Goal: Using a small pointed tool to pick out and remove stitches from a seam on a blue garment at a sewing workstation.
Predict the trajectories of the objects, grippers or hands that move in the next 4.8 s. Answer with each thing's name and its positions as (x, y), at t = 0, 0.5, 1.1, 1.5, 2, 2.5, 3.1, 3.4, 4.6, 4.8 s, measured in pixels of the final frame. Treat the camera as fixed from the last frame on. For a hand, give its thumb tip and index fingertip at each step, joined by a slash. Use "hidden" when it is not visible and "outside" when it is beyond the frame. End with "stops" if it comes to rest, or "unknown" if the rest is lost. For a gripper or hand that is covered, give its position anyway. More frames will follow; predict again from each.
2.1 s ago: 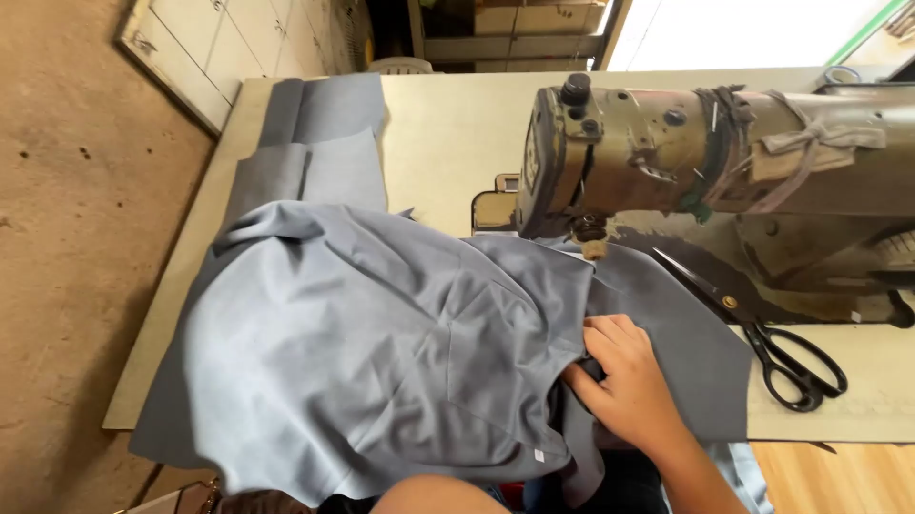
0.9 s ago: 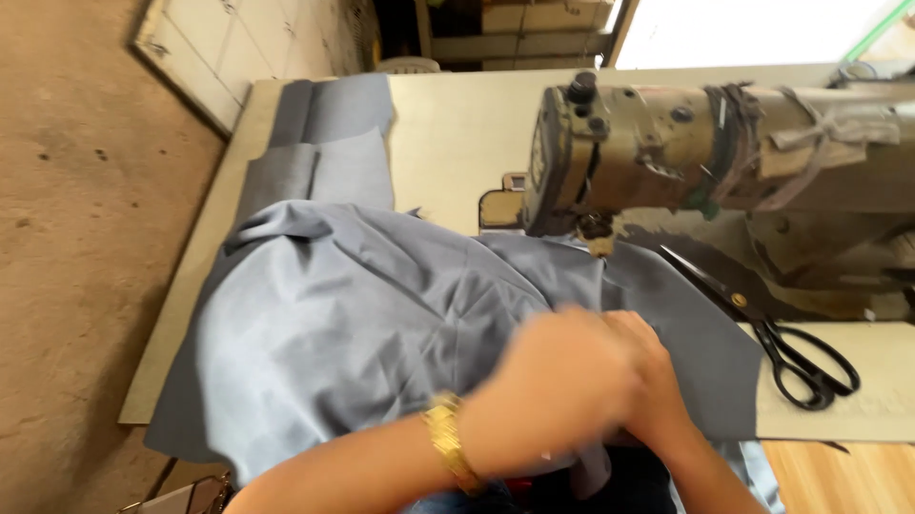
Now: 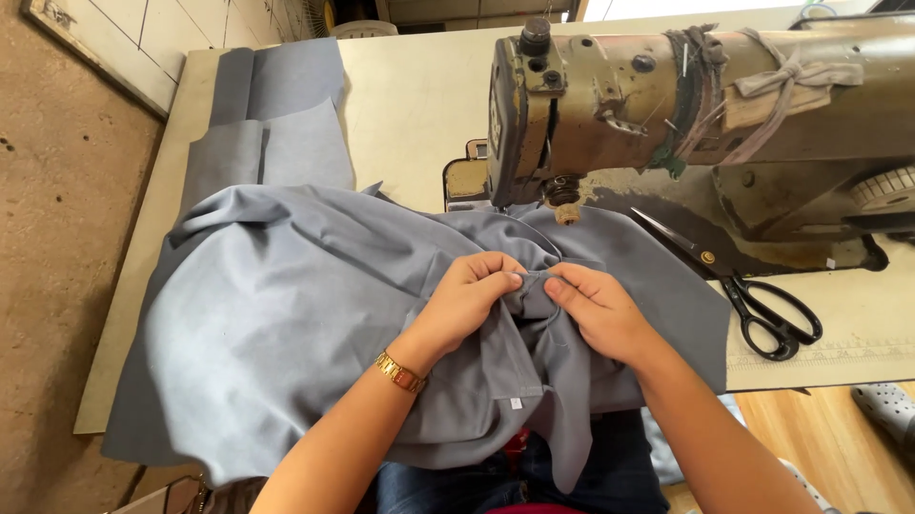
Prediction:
blue-gray garment: (365, 326) (360, 321) (359, 316) (357, 322) (359, 315) (368, 304) stops
left hand: (518, 276)/(522, 285) (521, 284)/(522, 284) (499, 277)/(503, 281) (508, 290)/(504, 295) (510, 295)/(504, 296) (519, 314)/(500, 323) stops
right hand: (548, 276)/(534, 297) (528, 296)/(529, 291) (527, 263)/(513, 274) (541, 282)/(517, 285) (512, 298)/(528, 277) (533, 310)/(531, 306) stops

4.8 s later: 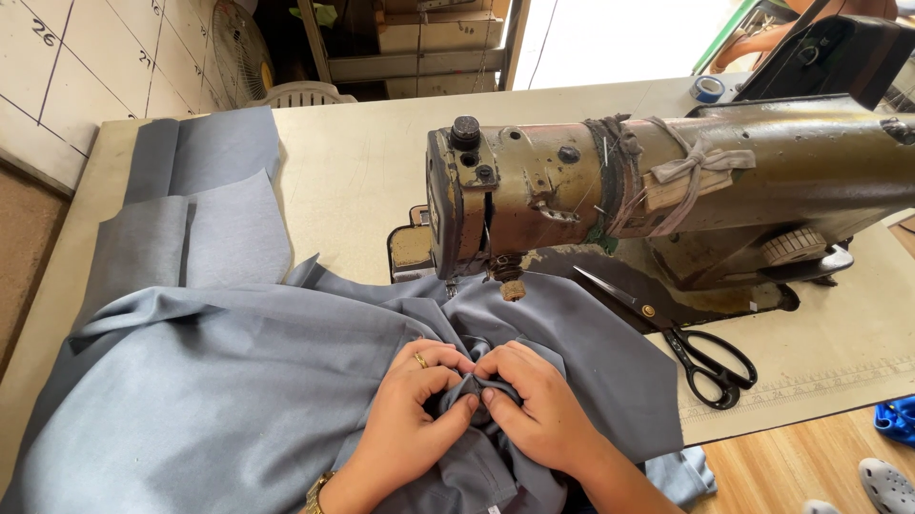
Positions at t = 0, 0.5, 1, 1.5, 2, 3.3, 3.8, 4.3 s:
blue-gray garment: (307, 410) (306, 398) (309, 404) (307, 405) (308, 405) (308, 404) (296, 428) (315, 406)
left hand: (473, 399)/(448, 411) (472, 399)/(456, 407) (470, 399)/(460, 404) (471, 400)/(460, 406) (470, 399)/(460, 406) (471, 398)/(459, 406) (493, 404)/(484, 407) (12, 367)/(21, 381)
right hand: (489, 393)/(480, 386) (487, 394)/(483, 388) (490, 395)/(484, 389) (490, 394)/(484, 387) (491, 395)/(484, 389) (490, 391)/(484, 386) (497, 377)/(480, 369) (617, 305)/(628, 286)

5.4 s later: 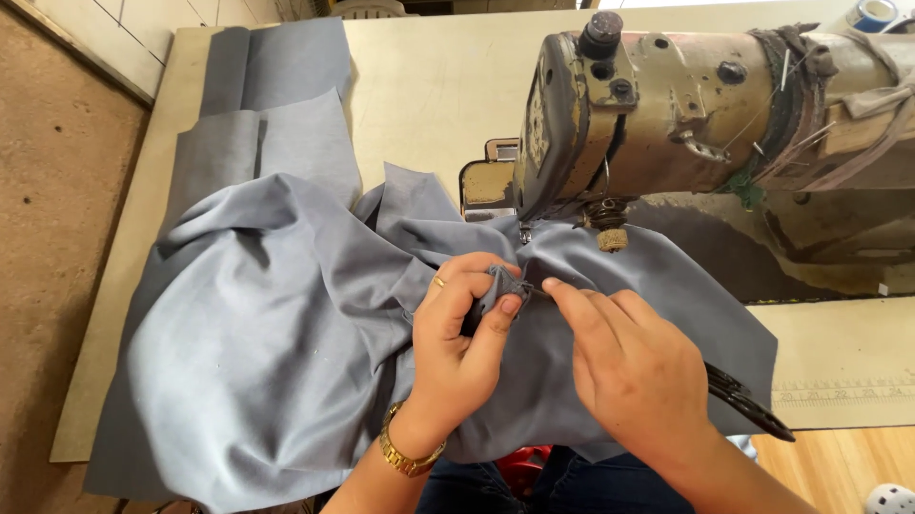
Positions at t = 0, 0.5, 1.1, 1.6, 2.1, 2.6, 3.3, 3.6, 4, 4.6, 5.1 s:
black tailor's scissors: (665, 357) (664, 346) (659, 349) (631, 355) (626, 357) (628, 356) (628, 348) (626, 348) (626, 347) (639, 354) (646, 362)
right hand: (593, 317)/(553, 281) (590, 313)/(560, 289) (592, 323)/(551, 288) (562, 317)/(537, 292) (563, 323)/(540, 292) (564, 317)/(534, 300) (554, 308)/(537, 306) (552, 312)/(535, 308) (554, 312)/(534, 285) (558, 299)/(523, 266) (552, 314)/(528, 268)

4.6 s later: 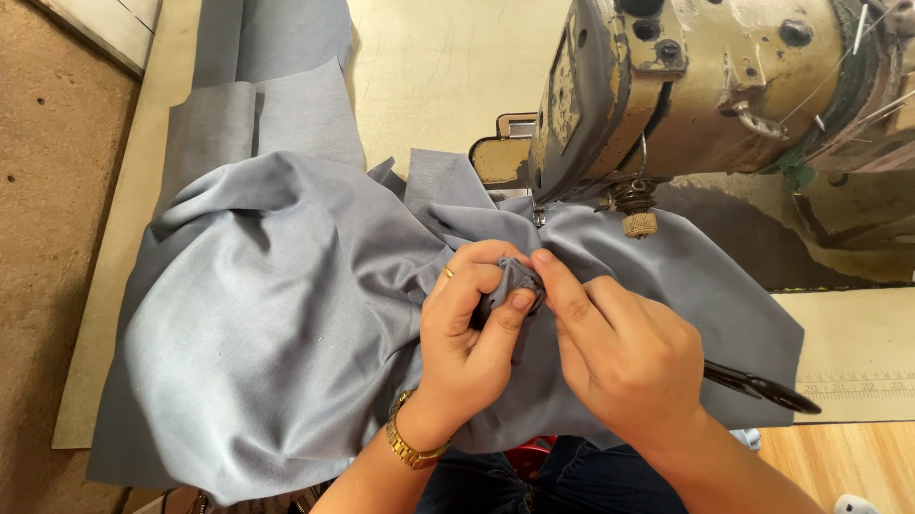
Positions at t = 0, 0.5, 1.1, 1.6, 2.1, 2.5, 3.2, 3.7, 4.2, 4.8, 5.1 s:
black tailor's scissors: (672, 354) (679, 363) (666, 366) (667, 351) (670, 359) (651, 357) (670, 349) (657, 336) (681, 363) (671, 351) (675, 339)
left hand: (520, 289)/(511, 300) (520, 290)/(519, 296) (521, 290)/(519, 297) (520, 285)/(511, 298) (516, 288)/(515, 290) (517, 291)/(514, 298) (523, 298)/(526, 303) (535, 304)/(523, 321) (520, 290)/(518, 300) (533, 300)/(530, 307) (536, 300)/(532, 306)
right hand: (579, 291)/(542, 255) (573, 307)/(549, 259) (569, 302)/(552, 268) (568, 292)/(545, 253) (579, 300)/(551, 268) (568, 309)/(552, 276) (597, 296)/(568, 277) (566, 285)/(557, 299) (579, 313)/(561, 271) (573, 307)/(556, 278) (579, 298)/(564, 298)

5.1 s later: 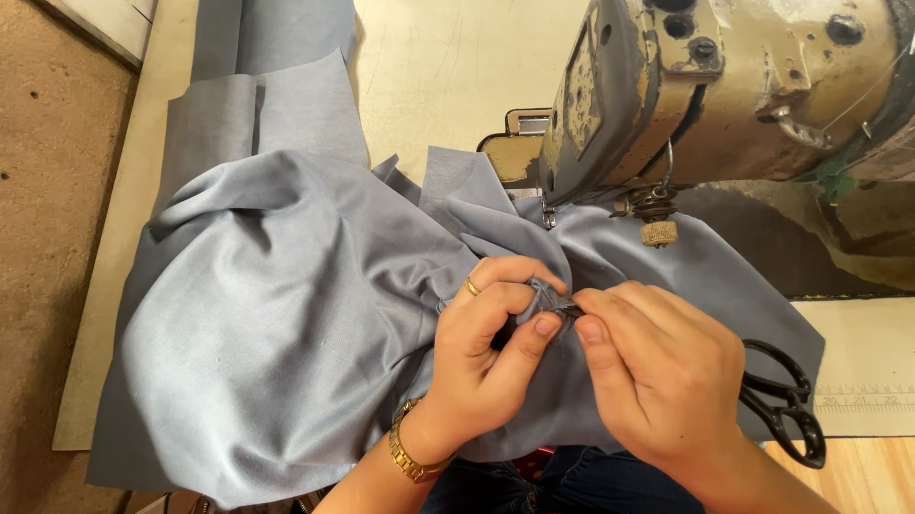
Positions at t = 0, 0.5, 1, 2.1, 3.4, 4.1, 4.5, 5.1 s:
blue-gray garment: (366, 318) (368, 322) (373, 326) (383, 331) (384, 327) (387, 335) (382, 346) (386, 360)
black tailor's scissors: (698, 360) (714, 381) (681, 353) (686, 374) (745, 505) (801, 407) (715, 396) (694, 383)
left hand: (549, 316)/(543, 320) (538, 312)/(537, 313) (547, 323)/(539, 336) (537, 386)/(533, 389) (548, 401)/(556, 423) (579, 412)/(588, 397) (559, 367)/(560, 366) (551, 366)/(546, 354)
right hand: (594, 313)/(577, 311) (589, 324)/(594, 306) (586, 304)/(580, 275) (598, 365)/(575, 325) (618, 433)/(584, 385) (636, 414)/(669, 416) (588, 386)/(597, 362) (583, 364)/(581, 361)

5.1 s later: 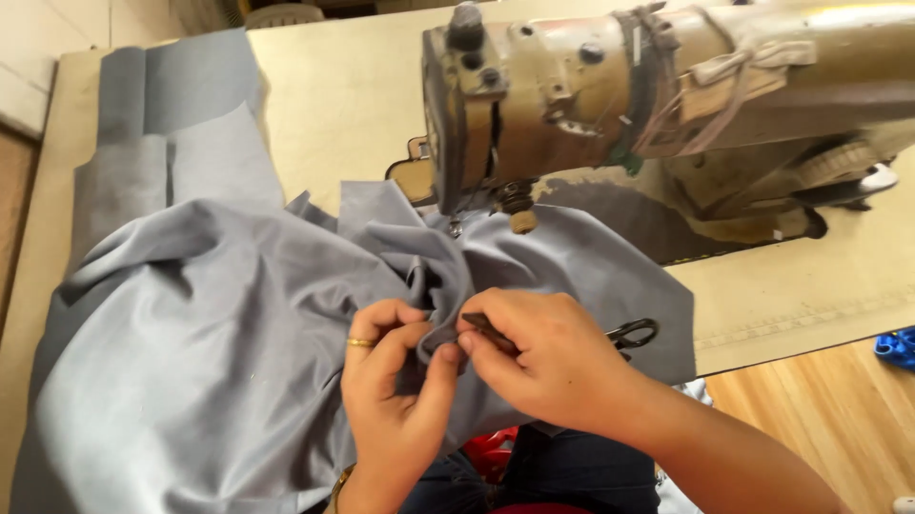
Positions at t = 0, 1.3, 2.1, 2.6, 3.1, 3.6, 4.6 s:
blue-gray garment: (293, 364) (299, 364) (276, 364) (281, 361) (275, 358) stops
black tailor's scissors: (558, 336) (554, 317) (575, 316) (580, 340) (582, 343) (575, 339) (563, 341)
left hand: (444, 345)/(440, 336) (444, 348)/(433, 362) (387, 308)/(385, 328) (421, 311)/(417, 328) (428, 317)/(417, 337) stops
right hand: (469, 338)/(470, 337) (470, 323)/(467, 322) (499, 316)/(461, 292) (486, 324)/(443, 293) (482, 316)/(443, 293) stops

